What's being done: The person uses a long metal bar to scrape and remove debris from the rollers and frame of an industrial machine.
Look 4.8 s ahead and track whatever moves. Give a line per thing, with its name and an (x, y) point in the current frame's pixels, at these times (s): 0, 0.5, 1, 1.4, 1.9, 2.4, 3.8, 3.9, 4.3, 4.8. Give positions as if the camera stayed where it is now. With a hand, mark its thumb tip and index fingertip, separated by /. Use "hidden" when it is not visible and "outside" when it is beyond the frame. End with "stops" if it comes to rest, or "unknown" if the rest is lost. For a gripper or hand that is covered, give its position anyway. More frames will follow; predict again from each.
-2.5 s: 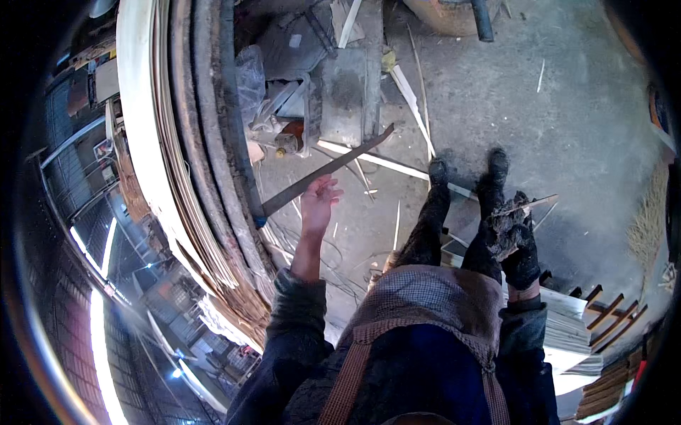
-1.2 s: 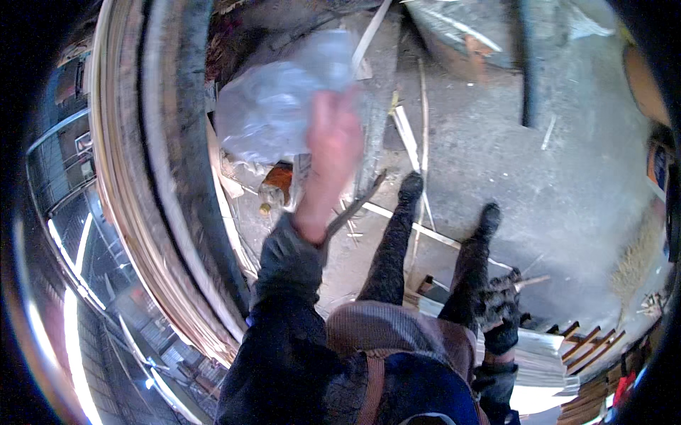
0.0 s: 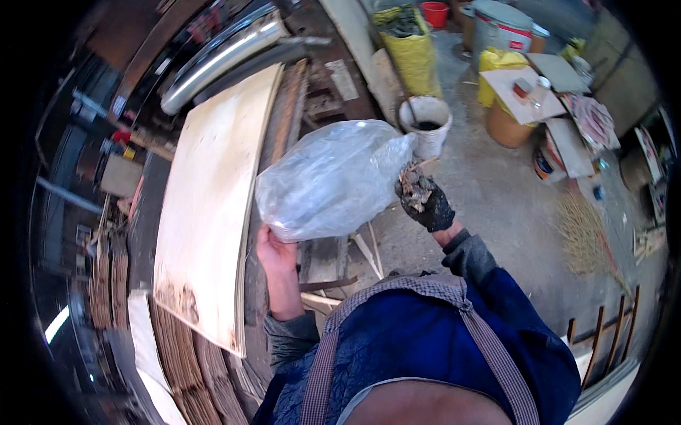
clear plastic bag: (332, 178) (189, 202) (213, 248) (233, 247) (260, 243) (306, 175) (396, 150) (399, 143) (344, 168) (320, 136)
clump of wood and glue debris: (415, 186) (257, 149) (303, 246) (321, 239) (335, 222) (424, 182) (426, 181) (402, 198) (379, 193) (381, 172)
left hand: (265, 223)/(271, 207) (172, 264)/(170, 258) (196, 285)/(181, 286) (254, 244)/(248, 239) (288, 228)/(279, 231) (275, 177)/(278, 175) (376, 163)/(376, 166) (367, 161)/(369, 164) (417, 220)/(419, 215) (280, 132)/(291, 137)
right hand: (426, 177)/(409, 168) (262, 141)/(247, 137) (302, 245)/(290, 234) (323, 236)/(309, 224) (336, 217)/(321, 202) (422, 178)/(415, 162) (465, 174)/(456, 170) (428, 184)/(420, 183) (397, 207)/(390, 210) (382, 162)/(375, 164)

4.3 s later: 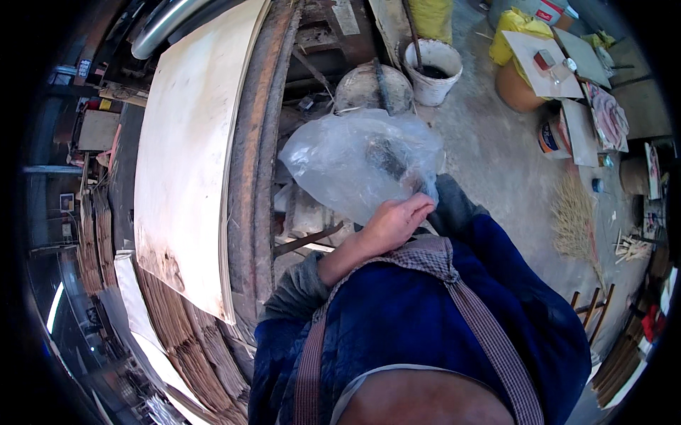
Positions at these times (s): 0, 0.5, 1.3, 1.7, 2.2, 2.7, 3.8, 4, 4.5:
clear plastic bag: (356, 159) (340, 136) (352, 200) (351, 202) (338, 158) (357, 137) (162, 172) (179, 171) (192, 158)
clump of wood and glue debris: (381, 157) (381, 125) hidden hidden hidden hidden hidden hidden hidden
left hand: (430, 209)/(432, 201) (261, 94)/(276, 100) (308, 142)/(316, 148) (322, 123)/(331, 124) (266, 121)/(273, 115) (233, 125)/(236, 114) (124, 169)/(129, 169) (150, 179)/(153, 174) (170, 163)/(172, 158)
right hand: (401, 177)/(392, 177) (383, 114)/(374, 115) (413, 154)/(417, 134) (406, 177)/(399, 171) (399, 151)/(396, 147) (429, 70)/(425, 66) unknown

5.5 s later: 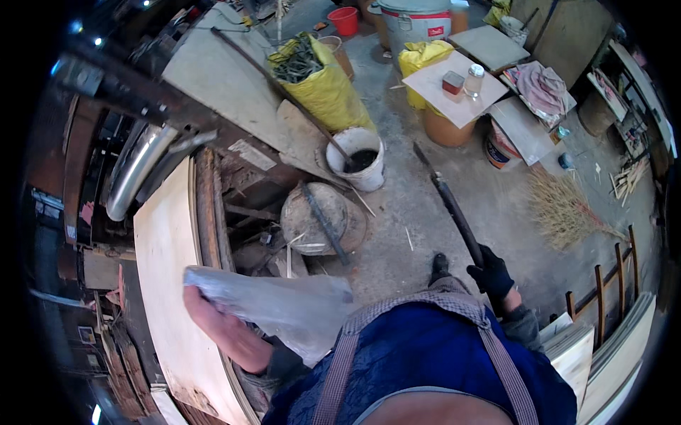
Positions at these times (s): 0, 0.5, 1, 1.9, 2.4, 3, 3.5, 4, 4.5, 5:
clear plastic bag: (279, 306) (335, 117) outside outside outside outside outside outside outside (227, 13)
clump of wood and glue debris: hidden hidden hidden (348, 13) outside hidden hidden hidden hidden (234, 21)
long metal scraper bar: (455, 212) (471, 119) (383, 38) outside outside outside outside outside outside (224, 20)
left hand: (189, 277)/(200, 267) (263, 91)/(276, 86) (349, 11)/(353, 10) (322, 11)/(322, 15) outside outside outside outside outside/(252, 3) (226, 24)/(227, 25)
right hand: (470, 267)/(474, 252) (472, 158)/(475, 149) (386, 57)/(391, 52) outside outside outside outside outside outside/(246, 1) (222, 21)/(223, 22)

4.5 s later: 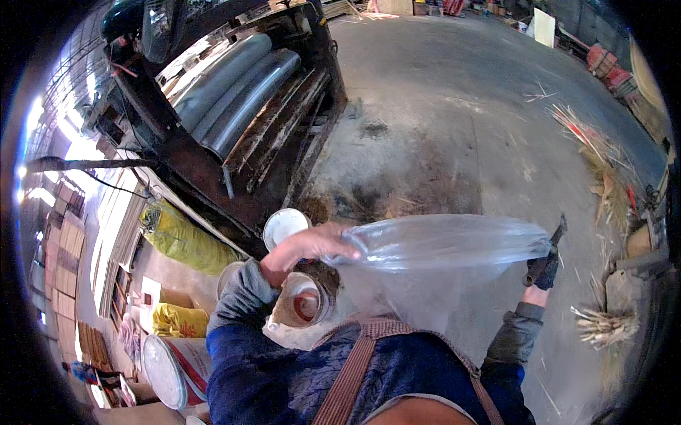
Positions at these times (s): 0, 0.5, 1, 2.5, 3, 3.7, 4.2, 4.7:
clear plastic bag: (436, 255) (442, 168) (428, 108) (400, 90) (401, 91) (390, 97) stops
long metal scraper bar: (549, 253) (521, 155) (486, 100) (410, 65) (410, 70) (414, 40) (361, 60) (330, 46)
left hand: (359, 250)/(361, 239) (360, 144)/(373, 149) (378, 94)/(387, 101) (376, 101)/(379, 102) (387, 97)/(384, 103) (390, 110)/(390, 115) (363, 76)/(362, 81) (332, 48)/(329, 48)
right hand: (553, 245)/(546, 241) (521, 149)/(517, 151) (485, 96)/(484, 100) (407, 67)/(410, 68) (409, 75)/(410, 76) (399, 74)/(399, 76) (360, 61)/(359, 63) (331, 46)/(330, 48)

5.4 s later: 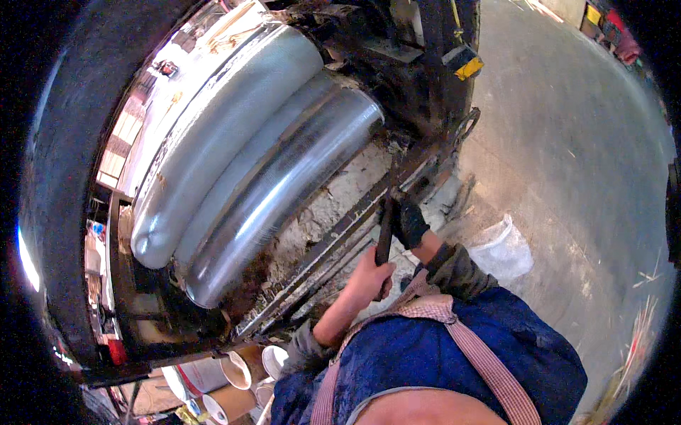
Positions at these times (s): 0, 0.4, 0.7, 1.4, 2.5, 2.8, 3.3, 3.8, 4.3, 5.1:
long metal scraper bar: (388, 207) (374, 189) (386, 163) (398, 136) (379, 133) (373, 133) (326, 84) (300, 12) (326, 26) (355, 122)
left hand: (394, 266)/(389, 257) (379, 240)/(377, 228) (394, 202)/(393, 199) (400, 162)/(389, 146) (390, 169)/(382, 154) (387, 220)/(373, 209) (366, 171)/(358, 171) (332, 83)/(321, 81) (352, 32)/(344, 37) (383, 193)/(367, 185)
right hand: (395, 193)/(387, 197) (379, 158)/(374, 163) (387, 138)/(382, 143) (401, 122)/(399, 125) (380, 129)/(379, 127) (368, 136)/(365, 130) (341, 112)/(326, 99) (315, 27)/(307, 12) (333, 15)/(332, 5) (363, 155)/(357, 149)

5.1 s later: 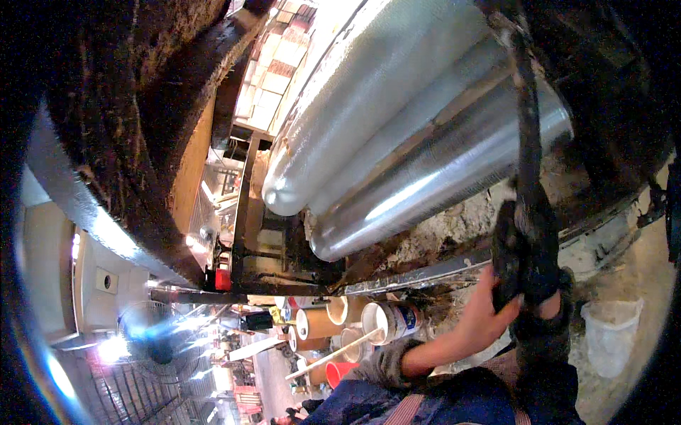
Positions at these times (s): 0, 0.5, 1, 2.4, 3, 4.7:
long metal scraper bar: (528, 159) (530, 179) (502, 276) (234, 336) (74, 298) (389, 282)
left hand: (516, 294)/(506, 270) (500, 323)/(492, 298) (435, 358)/(448, 333) (270, 385)/(278, 366) (141, 400)/(110, 362) (359, 344)/(356, 327)
right hand: (519, 227)/(518, 204) (503, 259)/(502, 243) (516, 265)/(515, 231) (145, 219)/(160, 218) unknown

